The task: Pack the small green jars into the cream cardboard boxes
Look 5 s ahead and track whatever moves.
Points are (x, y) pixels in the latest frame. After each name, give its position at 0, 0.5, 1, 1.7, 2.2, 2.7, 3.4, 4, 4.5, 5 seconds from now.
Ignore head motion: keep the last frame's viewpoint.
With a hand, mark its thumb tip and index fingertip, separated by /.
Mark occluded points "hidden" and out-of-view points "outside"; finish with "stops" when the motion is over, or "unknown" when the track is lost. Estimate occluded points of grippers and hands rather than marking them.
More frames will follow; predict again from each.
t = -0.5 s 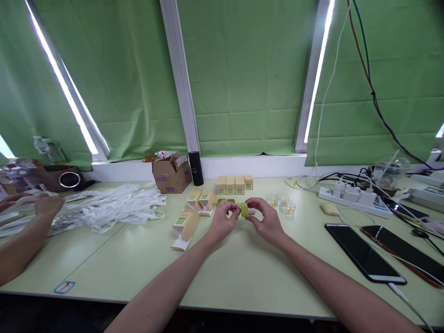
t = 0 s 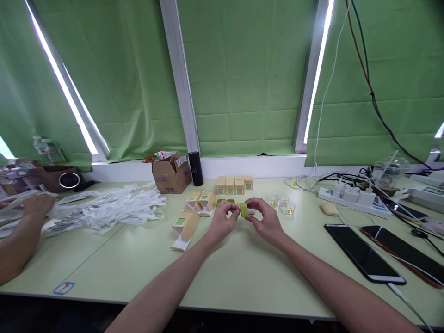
left hand: (238, 210)/(238, 215) (238, 210)/(238, 215) (236, 208)/(236, 214) (239, 214)/(238, 202) (242, 215)/(243, 203) (241, 214)/(244, 203) (240, 213)/(243, 201) (241, 213)/(243, 200) (237, 205)/(237, 206) (234, 203)/(237, 215)

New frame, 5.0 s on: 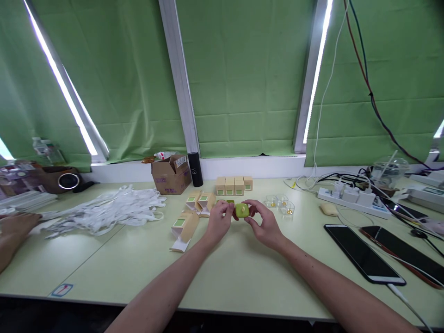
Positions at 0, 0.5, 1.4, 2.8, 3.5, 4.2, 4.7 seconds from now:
green jar lid with ring: (242, 211) (245, 214) (238, 204) (234, 202) (238, 207) (241, 209) (241, 210)
left hand: (233, 204)/(236, 216) (242, 220)/(248, 208) (236, 211)/(236, 198) (233, 204)/(235, 198) (240, 208)/(239, 201) (242, 210)/(239, 203) (243, 212)/(240, 206)
right hand: (247, 217)/(244, 205) (247, 214)/(244, 206) (255, 213)/(250, 208) (251, 209)/(251, 200) (246, 206)/(245, 203) stops

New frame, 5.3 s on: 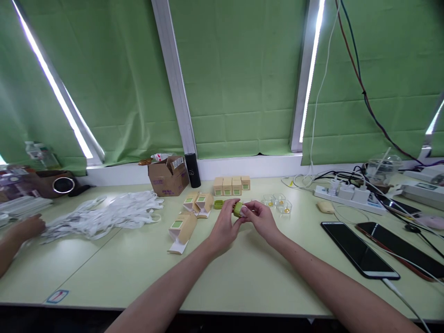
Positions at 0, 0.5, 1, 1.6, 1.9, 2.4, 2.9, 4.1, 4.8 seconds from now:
left hand: (244, 218)/(240, 201) (242, 213)/(244, 207) (243, 211)/(248, 209) (244, 209)/(246, 204) (246, 213)/(244, 202) (246, 213)/(245, 205) (245, 213)/(244, 203) (235, 203)/(237, 219) (242, 217)/(244, 208)
right hand: (243, 208)/(244, 209) (241, 217)/(239, 206) (244, 215)/(239, 206) (246, 215)/(238, 204) (245, 215)/(237, 205) (245, 215)/(237, 209) (245, 215)/(237, 207) (245, 215)/(240, 203) (249, 204)/(245, 218)

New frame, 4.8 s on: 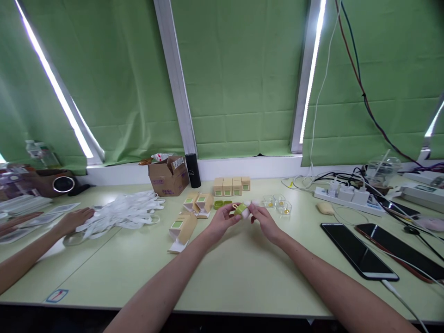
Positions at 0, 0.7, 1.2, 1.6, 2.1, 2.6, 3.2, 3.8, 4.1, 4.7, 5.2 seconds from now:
green jar lid with ring: (240, 210) (224, 203) (224, 205) (226, 206) (227, 206) (227, 205) (227, 205) (226, 201) (229, 200) (235, 204) (236, 207)
small white cylindrical insert: (246, 214) (229, 201) (228, 200) (228, 200) (228, 199) (228, 200) (229, 200) (231, 202) (233, 203) (239, 209) (241, 212)
clear square jar: (284, 208) (255, 215) (238, 219) (241, 220) (245, 220) (241, 210) (250, 206) (246, 211) (243, 213) stops
left hand: (242, 218)/(244, 209) (224, 201)/(225, 203) (223, 200)/(226, 201) (223, 200)/(226, 201) (223, 200)/(226, 201) (223, 200)/(227, 200) (225, 201)/(229, 201) (228, 203)/(230, 203) (231, 206)/(232, 202) (236, 211)/(235, 200) (237, 216)/(237, 202)
right hand: (249, 204)/(245, 219) (279, 212)/(275, 213) (247, 225)/(240, 225) (246, 229)/(241, 211) (245, 228)/(239, 215) (244, 210)/(243, 205) (257, 200)/(250, 201) (248, 210)/(244, 206) (245, 213)/(243, 209) (245, 212)/(241, 212) (245, 213)/(241, 214)

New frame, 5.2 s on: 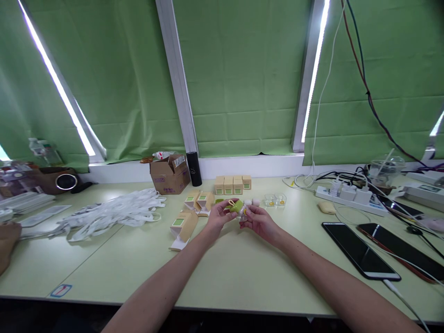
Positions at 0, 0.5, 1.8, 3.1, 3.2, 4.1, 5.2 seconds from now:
green jar lid with ring: (237, 205) (239, 209) (241, 203) (251, 198) (246, 200) (237, 212) (238, 217)
clear square jar: (243, 213) (242, 213) (242, 209) (248, 203) (247, 205) (237, 219) (238, 224)
left hand: (238, 214)/(238, 201) (238, 216)/(238, 202) (242, 209)/(238, 202) (232, 202)/(232, 211) (233, 201)/(233, 211) (237, 221)/(238, 208) (199, 207)/(192, 192)
right hand: (246, 211)/(241, 213) (245, 212)/(241, 213) (242, 211)/(242, 200) (255, 200)/(255, 197) (253, 201)/(253, 196) (257, 214)/(252, 200) (258, 216)/(250, 203)

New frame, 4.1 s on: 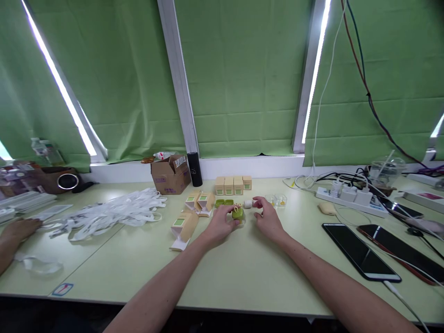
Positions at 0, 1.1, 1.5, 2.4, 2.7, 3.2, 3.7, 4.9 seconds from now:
cream cardboard box with green label: (184, 226) (185, 232) (188, 220) (197, 229) (203, 216) (242, 186) (243, 189) (241, 199)
left hand: (238, 222)/(238, 209) (200, 207)/(193, 192) (191, 228)/(182, 208) (188, 239)/(189, 217) (193, 226)/(194, 210) (236, 199)/(234, 189) (244, 204)/(239, 192) (241, 213)/(239, 198)
right hand: (257, 215)/(253, 201) (258, 216)/(251, 204) (255, 214)/(250, 202) (253, 212)/(249, 201) (253, 211)/(249, 201) (240, 219)/(236, 199) (253, 207)/(251, 203) (252, 210)/(251, 194)

